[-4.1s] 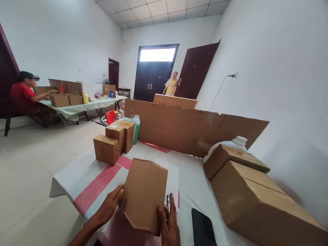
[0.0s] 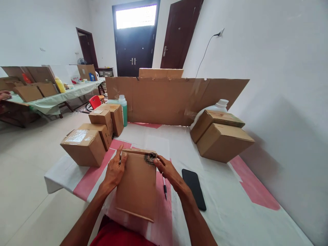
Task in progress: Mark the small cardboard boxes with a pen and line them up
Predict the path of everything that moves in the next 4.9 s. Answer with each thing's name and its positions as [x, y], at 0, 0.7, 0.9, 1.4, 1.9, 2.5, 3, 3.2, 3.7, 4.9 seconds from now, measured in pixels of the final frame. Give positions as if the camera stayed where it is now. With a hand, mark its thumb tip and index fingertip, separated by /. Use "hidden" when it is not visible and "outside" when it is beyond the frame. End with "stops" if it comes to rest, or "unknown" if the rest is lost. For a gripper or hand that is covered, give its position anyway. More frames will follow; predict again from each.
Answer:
brown cardboard box with scribbled corner: [137, 183] [140, 203] [141, 206] [144, 206] [146, 205] [145, 205] [147, 208] [146, 207] [145, 209] [135, 210]
clear pen with black cap: [165, 187] [165, 180] [165, 179] [165, 175] [191, 182] [186, 171] [170, 183] stops
black smartphone: [194, 189] [194, 189] [194, 189] [194, 189] [194, 189] [194, 189] [193, 185] [192, 186] [202, 189] [163, 214]
left hand: [125, 152]/[125, 145] [144, 166]/[141, 162] [145, 168]/[142, 162] [158, 186]/[145, 159] [158, 182]/[148, 164] [161, 184]/[148, 163] [162, 184]/[149, 163] [161, 184]/[148, 163] [160, 185]/[148, 164] [142, 177]/[146, 166]
right hand: [153, 157]/[149, 158] [149, 170]/[147, 162] [154, 170]/[149, 165] [163, 176]/[169, 184] [165, 173]/[164, 173] [177, 172]/[181, 181] [188, 186]/[195, 186] [185, 188]/[197, 188] [205, 193]/[193, 180] [178, 205]/[151, 200]

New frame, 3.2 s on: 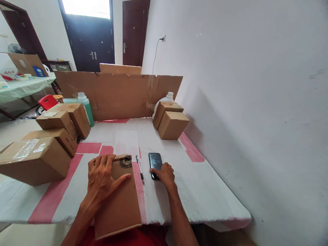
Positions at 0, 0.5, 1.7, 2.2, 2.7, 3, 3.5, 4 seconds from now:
brown cardboard box with scribbled corner: [118, 198] [117, 200] [108, 205] [115, 197] [117, 182] [117, 181] [102, 191] [28, 222]
black smartphone: [156, 165] [157, 164] [130, 196] [149, 174] [158, 170] stops
left hand: [129, 172]/[116, 157] [129, 174]/[116, 158] [112, 172]/[114, 161] [123, 170]/[112, 156] [120, 158]/[114, 151] [96, 169]/[93, 160] [59, 220]/[76, 185] outside
right hand: [152, 169]/[160, 166] [160, 166]/[153, 159] [140, 183]/[119, 189] [161, 166]/[140, 168] [160, 163]/[162, 172] [157, 168]/[159, 170] unknown

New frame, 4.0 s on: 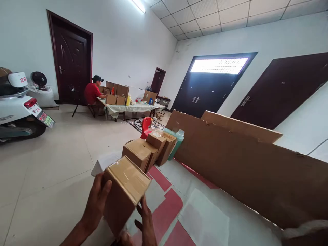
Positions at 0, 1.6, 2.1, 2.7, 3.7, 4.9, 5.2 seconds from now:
brown cardboard box with scribbled corner: [123, 193] hidden [128, 166] stops
small plain cardboard box with corner hole: hidden outside [211, 199] [205, 198] [239, 241] [210, 240] [211, 239]
left hand: [108, 180]/[109, 173] outside unknown
right hand: [124, 227]/[140, 192] outside [184, 234]/[200, 214] [220, 224]/[218, 212] outside outside [211, 232]/[210, 232]

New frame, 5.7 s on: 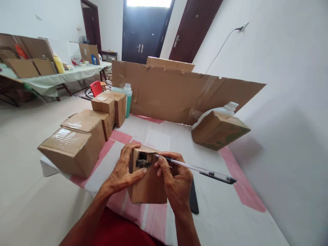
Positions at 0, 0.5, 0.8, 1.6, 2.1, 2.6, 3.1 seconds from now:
small plain cardboard box with corner hole: [147, 176] [142, 170] [144, 171] [160, 180] hidden hidden hidden
clear pen with black cap: [196, 169] [164, 169] stops
black smartphone: [194, 198] [194, 198] [188, 187] [223, 205] [160, 198] [160, 195] [176, 198]
left hand: [144, 168]/[141, 147] [139, 156]/[135, 142] [142, 157]/[139, 147] [155, 166]/[153, 148] unknown
right hand: [160, 156]/[160, 156] [168, 181]/[168, 182] [185, 187]/[191, 188] [230, 208]/[212, 191] [175, 186]/[144, 191] [176, 186]/[147, 183] [198, 193]/[166, 184]

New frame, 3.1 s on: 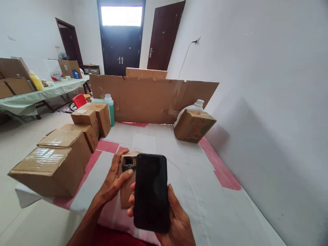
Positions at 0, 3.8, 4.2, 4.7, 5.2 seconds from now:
cardboard box with green print: [194, 126] [189, 124] [144, 133] [134, 162] [136, 175]
black smartphone: [152, 193] [175, 185] stops
right hand: [167, 182]/[141, 181] [188, 142]/[192, 136] [156, 157]/[160, 143] [173, 159]/[162, 152] [167, 172]/[160, 168]

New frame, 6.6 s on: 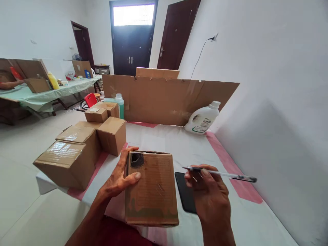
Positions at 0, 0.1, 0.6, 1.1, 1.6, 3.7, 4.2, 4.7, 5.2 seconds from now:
cardboard box with green print: [151, 189] [152, 191] [154, 195] [152, 195] [155, 198] hidden [147, 169] [142, 159] [145, 170]
clear pen with black cap: [220, 174] [207, 175] [203, 183] hidden hidden hidden hidden [166, 186] hidden
black smartphone: [184, 192] [184, 192] [184, 192] [184, 192] [183, 189] hidden [196, 194] [195, 195] [195, 197]
left hand: [139, 173]/[138, 150] [142, 176]/[140, 151] [148, 186]/[145, 155] [141, 175]/[137, 151] [145, 179]/[141, 153] unknown
right hand: [195, 169]/[191, 170] [184, 171]/[181, 170] [171, 176]/[168, 176] [169, 174]/[171, 177] [185, 190]/[194, 190] unknown

